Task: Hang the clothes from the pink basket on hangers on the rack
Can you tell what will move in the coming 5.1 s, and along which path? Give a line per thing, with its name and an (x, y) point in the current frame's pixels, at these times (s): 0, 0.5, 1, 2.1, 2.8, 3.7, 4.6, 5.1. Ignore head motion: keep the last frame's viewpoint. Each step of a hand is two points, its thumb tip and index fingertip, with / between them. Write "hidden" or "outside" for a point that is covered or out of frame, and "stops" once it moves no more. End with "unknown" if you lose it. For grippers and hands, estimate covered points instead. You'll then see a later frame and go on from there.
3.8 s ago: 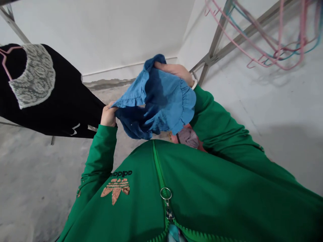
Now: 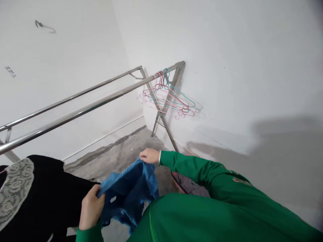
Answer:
blue ruffled dress: (129, 194) (125, 196) (121, 197) (143, 181) (133, 191) (122, 202) (127, 183) (131, 182)
pink hanger: (164, 99) (162, 96) (158, 130) (143, 165) (149, 167) (122, 181) (114, 170) (119, 171)

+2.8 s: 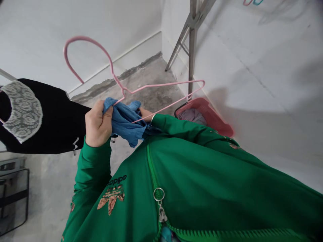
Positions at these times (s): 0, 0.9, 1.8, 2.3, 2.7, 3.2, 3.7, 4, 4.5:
blue ruffled dress: (127, 122) (117, 129) (120, 116) (124, 115) (131, 115) (137, 115) (141, 112) (135, 112) (126, 109)
pink hanger: (135, 101) (104, 115) (100, 103) (102, 104) (104, 108) (106, 107) (115, 108) (105, 103) (79, 105)
left hand: (111, 106)/(114, 107) (84, 124)/(89, 121) (87, 114)/(87, 109) (88, 114)/(87, 107) (85, 113)/(84, 108) (103, 121)/(100, 115) (117, 105)/(118, 105) (104, 99)/(106, 100) (77, 103)/(80, 106)
right hand: (134, 120)/(135, 112) (137, 112)/(138, 111) (154, 110)/(152, 110) (147, 88)/(145, 89) (141, 87)/(141, 90) (146, 84)/(146, 85) (144, 88)/(148, 86) (138, 81)/(136, 75) (146, 71)/(155, 84)

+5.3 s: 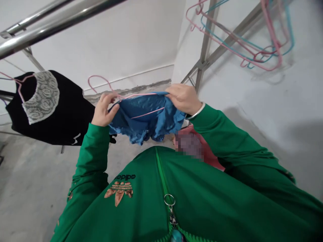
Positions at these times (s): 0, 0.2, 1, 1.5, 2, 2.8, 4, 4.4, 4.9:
blue ruffled dress: (146, 119) (152, 117) (155, 118) (157, 119) (155, 114) (144, 119) (152, 113) (159, 115) (153, 131)
pink hanger: (124, 104) (135, 97) (151, 93) (138, 100) (135, 94) (139, 96) (137, 89) (139, 96) (129, 110)
left hand: (118, 104)/(116, 98) (112, 111)/(112, 106) (102, 114)/(103, 116) (126, 103)/(128, 102) (122, 99)/(124, 100) (125, 98)/(123, 96) (111, 106)/(114, 103) (122, 108)/(122, 100) (111, 108)/(113, 106)
right hand: (166, 94)/(163, 96) (176, 90)/(172, 93) (194, 86)/(189, 89) (179, 90)/(174, 94) (181, 75)/(177, 72) (180, 80)/(177, 77) (182, 75)/(179, 82) (184, 83)/(180, 86) (163, 113)/(161, 118)

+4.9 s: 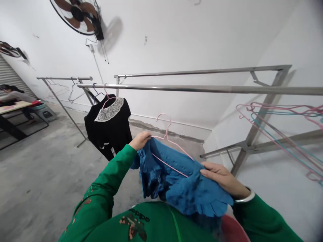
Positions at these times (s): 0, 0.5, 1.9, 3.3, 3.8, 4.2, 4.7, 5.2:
blue ruffled dress: (174, 182) (136, 145) (127, 119) stops
pink hanger: (166, 148) (128, 111) hidden hidden hidden (121, 104) stops
light gray garment: hidden hidden (224, 213) outside (225, 179) (167, 160) (159, 156) (158, 144)
left hand: (150, 137)/(152, 137) (119, 144)/(122, 140) (161, 193)/(161, 195) unknown
right hand: (199, 171)/(194, 174) (136, 123)/(138, 126) (199, 228)/(202, 232) outside (182, 228)/(171, 188) (171, 173)/(167, 167) (191, 127)/(186, 131) (179, 124)/(170, 123)

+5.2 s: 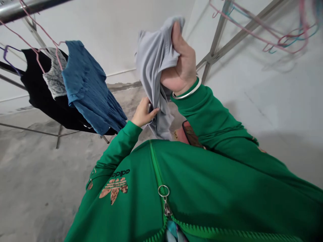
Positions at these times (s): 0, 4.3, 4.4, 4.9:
light gray garment: (156, 74) (160, 114) (163, 115) (159, 117)
left hand: (152, 110)/(152, 100) (126, 107)/(135, 111) (136, 107)/(144, 110) (150, 101)/(150, 104)
right hand: (170, 31)/(162, 31) (191, 84)/(193, 87) (199, 72)/(202, 72) outside

